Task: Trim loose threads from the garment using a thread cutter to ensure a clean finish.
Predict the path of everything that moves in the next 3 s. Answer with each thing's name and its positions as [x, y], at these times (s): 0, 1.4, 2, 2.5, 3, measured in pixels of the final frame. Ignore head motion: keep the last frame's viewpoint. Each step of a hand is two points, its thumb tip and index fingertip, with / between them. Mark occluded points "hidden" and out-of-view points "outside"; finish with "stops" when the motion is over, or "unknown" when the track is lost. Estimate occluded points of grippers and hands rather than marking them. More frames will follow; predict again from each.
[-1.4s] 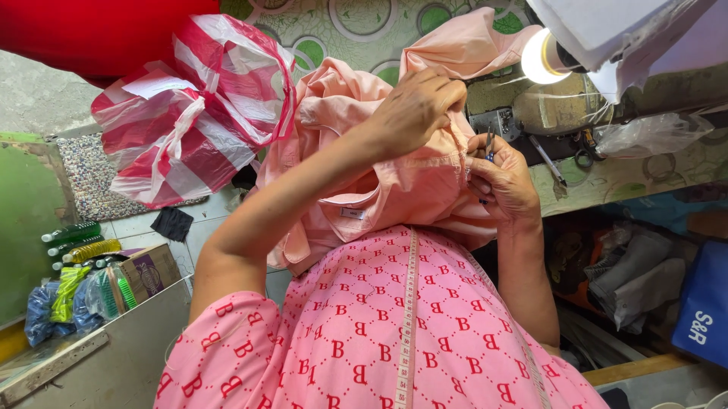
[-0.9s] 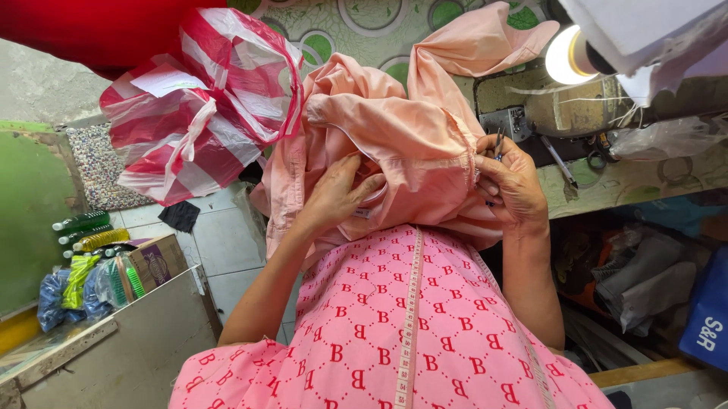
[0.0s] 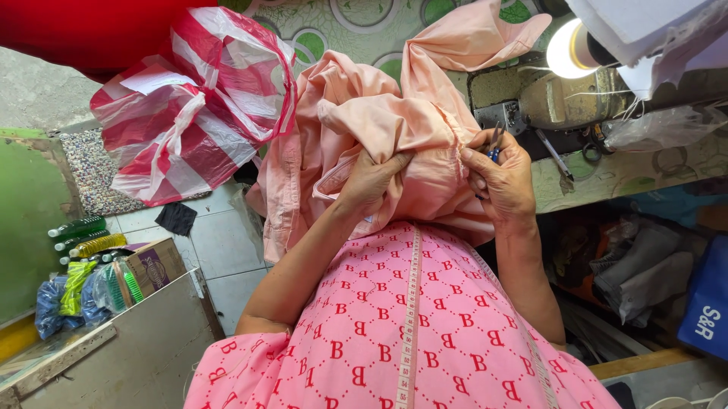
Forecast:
blue thread cutter: [494, 147] [478, 166] [444, 170] [439, 162] [489, 178]
left hand: [415, 148]/[405, 128] [443, 149]/[423, 126] [393, 119]/[381, 103] [390, 116]/[378, 99] [418, 130]/[404, 113]
right hand: [462, 152]/[473, 146] [445, 173]/[457, 151] [420, 178]/[427, 167] [413, 165]/[419, 155] [464, 176]/[466, 170]

